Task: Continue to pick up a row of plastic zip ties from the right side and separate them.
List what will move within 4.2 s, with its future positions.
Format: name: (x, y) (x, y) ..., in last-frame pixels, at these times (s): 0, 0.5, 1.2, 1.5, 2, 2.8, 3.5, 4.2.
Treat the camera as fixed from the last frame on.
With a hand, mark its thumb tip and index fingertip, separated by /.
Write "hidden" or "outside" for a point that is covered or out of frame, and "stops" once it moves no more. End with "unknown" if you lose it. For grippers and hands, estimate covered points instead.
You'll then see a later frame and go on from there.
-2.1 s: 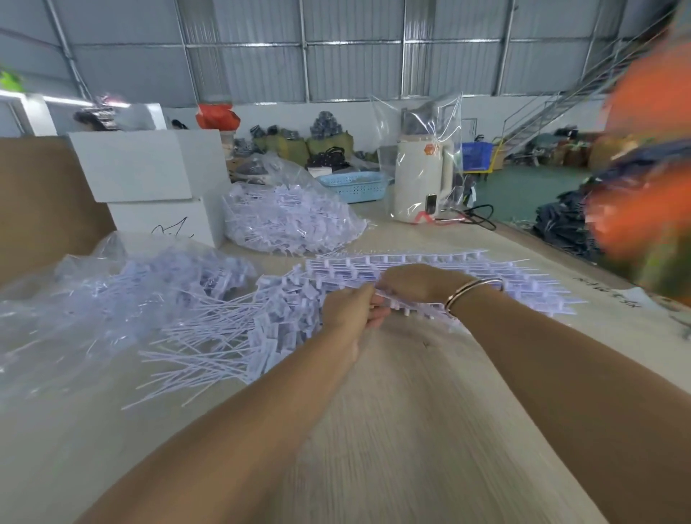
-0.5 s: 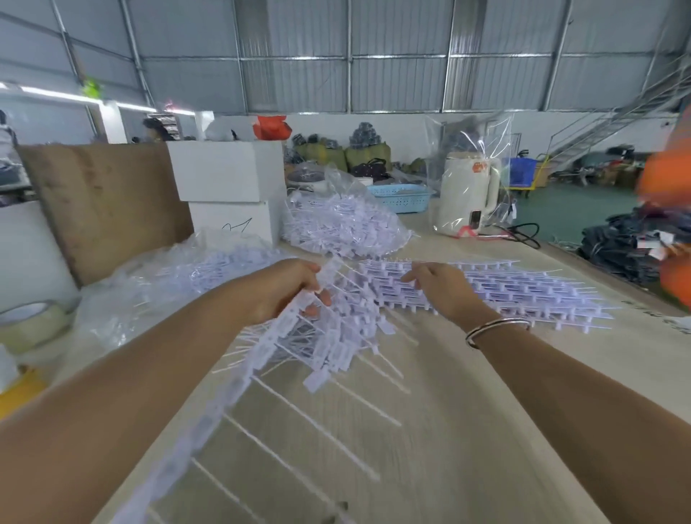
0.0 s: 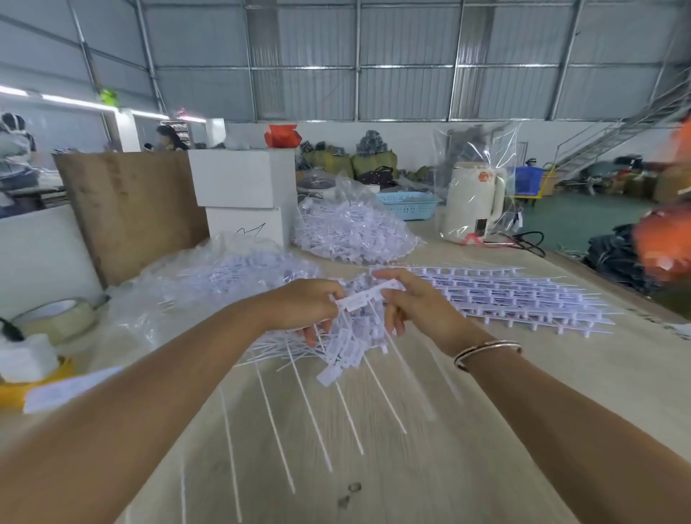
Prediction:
white zip tie strip: (243, 337) (244, 375) (243, 377) (247, 379) (239, 378) (233, 376) (247, 379) (243, 375)
small bunch of white zip ties: hidden hidden hidden hidden (395, 344) (387, 403) stops
left hand: (336, 308)/(346, 311) (365, 359)/(362, 367) (356, 369)/(345, 375) (363, 371)/(356, 380) (360, 370)/(355, 378) (343, 362)/(358, 340) (353, 352)/(336, 371) (358, 351)/(345, 363)
right hand: (382, 290)/(369, 280) (393, 366)/(375, 338) (371, 370)/(368, 364) (367, 368)/(375, 364) (371, 353)/(373, 368) (400, 360)/(369, 355) (367, 356)/(359, 344) (382, 335)/(382, 346)

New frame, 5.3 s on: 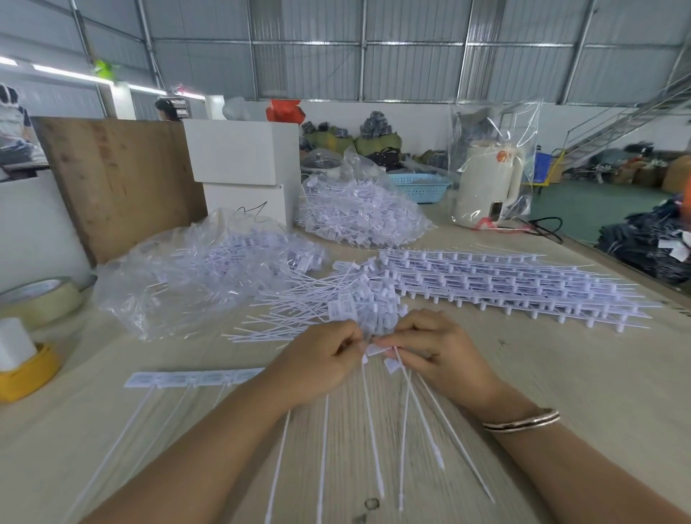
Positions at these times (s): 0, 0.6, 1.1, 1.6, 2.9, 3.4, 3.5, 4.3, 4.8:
white zip tie strip: (250, 376) (256, 373) (262, 371) (259, 355) (296, 343) (274, 340) (274, 341) (294, 355) (291, 345)
left hand: (366, 342)/(361, 356) (373, 346)/(357, 356) (379, 354)/(364, 368) (343, 340)/(361, 335) (377, 334)/(375, 336) (350, 325)/(364, 324) (343, 327)/(365, 319) (364, 333)/(377, 315) (368, 327)/(362, 334)
right hand: (386, 349)/(374, 339) (388, 334)/(389, 347) (427, 308)/(424, 326) (414, 337)/(387, 346) (397, 322)/(396, 347) (409, 331)/(391, 313) (405, 341)/(388, 322) (378, 355)/(367, 347) (388, 331)/(386, 345)

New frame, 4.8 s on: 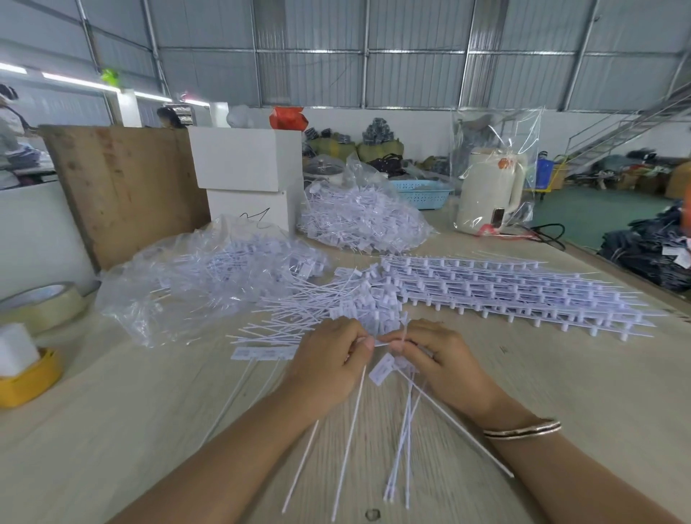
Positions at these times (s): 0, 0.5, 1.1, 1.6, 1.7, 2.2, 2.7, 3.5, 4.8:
white zip tie strip: (294, 352) (297, 339) (279, 356) (303, 363) (303, 363) (310, 369) (321, 365) (343, 353) (329, 358)
left hand: (371, 335)/(365, 342) (374, 339)/(370, 347) (338, 326)/(355, 311) (355, 360)/(380, 330) (353, 358)/(379, 330) (349, 360)/(345, 357) (372, 356)/(362, 368) (384, 353)/(372, 359) (364, 346)/(378, 334)
right hand: (391, 339)/(389, 353) (436, 306)/(431, 336) (415, 348)/(387, 350) (373, 381)/(366, 372) (371, 393)/(367, 386) (389, 371)/(366, 361) (377, 363)/(369, 351) (398, 332)/(401, 363) (381, 359)/(365, 345)

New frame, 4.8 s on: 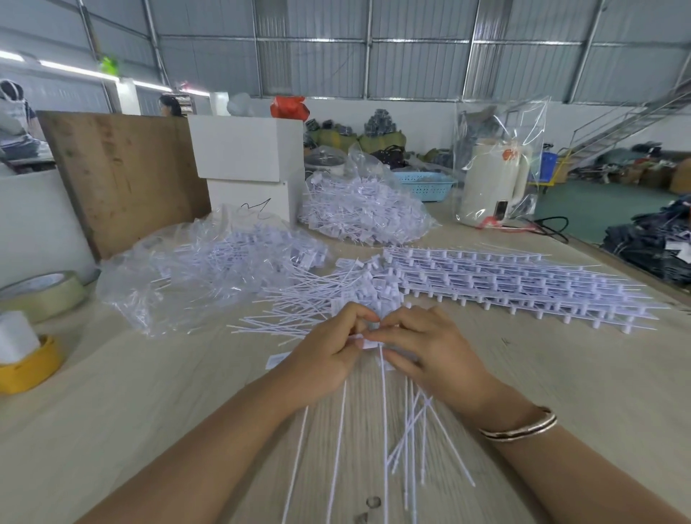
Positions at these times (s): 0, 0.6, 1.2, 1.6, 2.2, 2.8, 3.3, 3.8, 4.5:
white zip tie strip: (329, 348) (341, 342) (332, 340) (338, 338) (360, 340) (366, 343) (369, 339) (329, 325) (357, 339)
left hand: (364, 337)/(379, 324) (375, 329)/(352, 350) (364, 322)/(343, 346) (347, 334)/(360, 323) (367, 335)/(376, 328) (378, 341)/(363, 353) (380, 336)/(367, 350) (339, 317)/(344, 336) (348, 344)/(365, 347)
right hand: (382, 350)/(365, 335) (378, 337)/(372, 343) (418, 312)/(410, 322) (405, 349)/(378, 331) (388, 341)/(374, 332) (385, 335)/(384, 344) (390, 322)/(386, 344) (423, 310)/(416, 329) (402, 347)/(376, 312)

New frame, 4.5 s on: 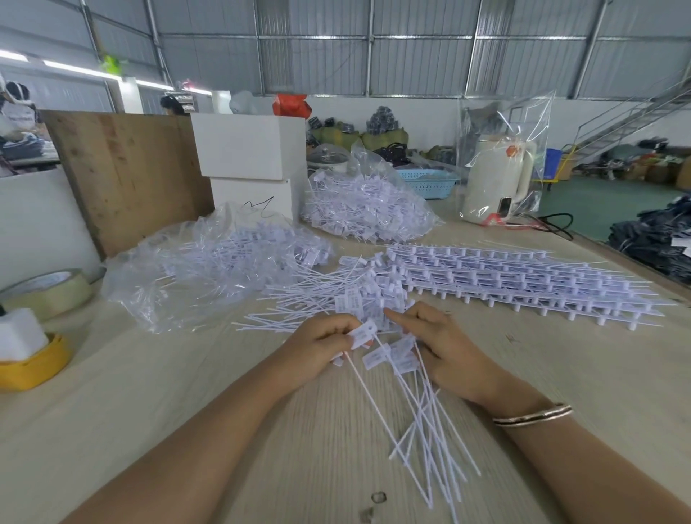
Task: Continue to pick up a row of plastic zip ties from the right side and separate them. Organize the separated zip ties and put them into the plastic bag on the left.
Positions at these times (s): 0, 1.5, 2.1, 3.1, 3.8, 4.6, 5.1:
white zip tie strip: (362, 335) (381, 328) (355, 322) hidden hidden hidden hidden
pile of loose white zip ties: (350, 294) (350, 294) (350, 294) (350, 294) (350, 294) (371, 300) (361, 298)
small bunch of white zip ties: (422, 398) (422, 398) (422, 398) (397, 387) (360, 341) hidden hidden
left hand: (353, 340)/(370, 344) (382, 317)/(384, 342) (350, 302)/(361, 309) (414, 358)/(365, 363) (350, 342)/(362, 316) (374, 334)/(363, 267) (340, 326)/(335, 271)
right hand: (406, 343)/(381, 309) (392, 327)/(384, 320) (415, 309)/(405, 307) (420, 371)/(428, 393) (461, 318)/(430, 314) (460, 315)/(431, 309) (450, 321)/(422, 317)

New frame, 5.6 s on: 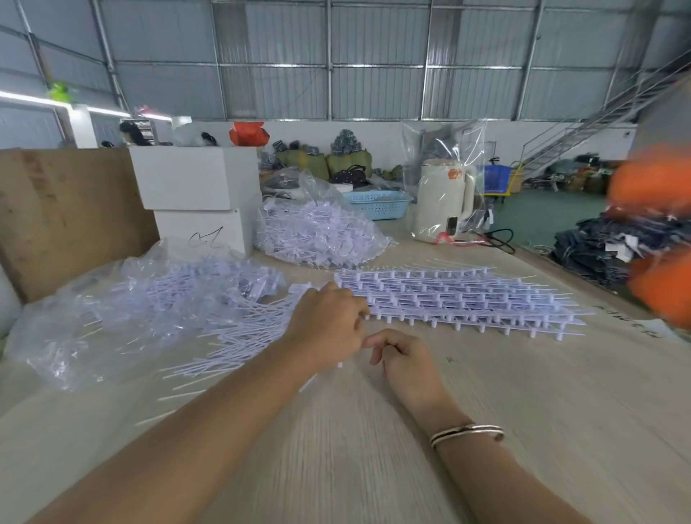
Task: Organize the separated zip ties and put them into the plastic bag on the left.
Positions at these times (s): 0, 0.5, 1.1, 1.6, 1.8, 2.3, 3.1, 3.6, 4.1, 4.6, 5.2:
white zip tie strip: hidden hidden (477, 322) (487, 327) (486, 322) (452, 349) (246, 450) (193, 470) (202, 425) (175, 441) (146, 453)
left hand: (360, 313)/(369, 299) (393, 293)/(401, 286) (393, 307)/(406, 300) (421, 321)/(399, 323) (427, 308)/(403, 308) (387, 316)/(351, 301) (278, 373)/(305, 385) (296, 372)/(308, 390) (284, 378)/(305, 400) (331, 396)/(341, 374) (283, 362)/(298, 365)
right hand: (387, 349)/(361, 348) (398, 348)/(382, 341) (399, 342)/(389, 339) (404, 339)/(393, 334) (375, 348)/(392, 306) (444, 362)/(417, 365) (453, 277)/(444, 282) (362, 348)/(366, 351) (374, 348)/(391, 374) (354, 347)/(355, 368) (349, 391)/(335, 384)

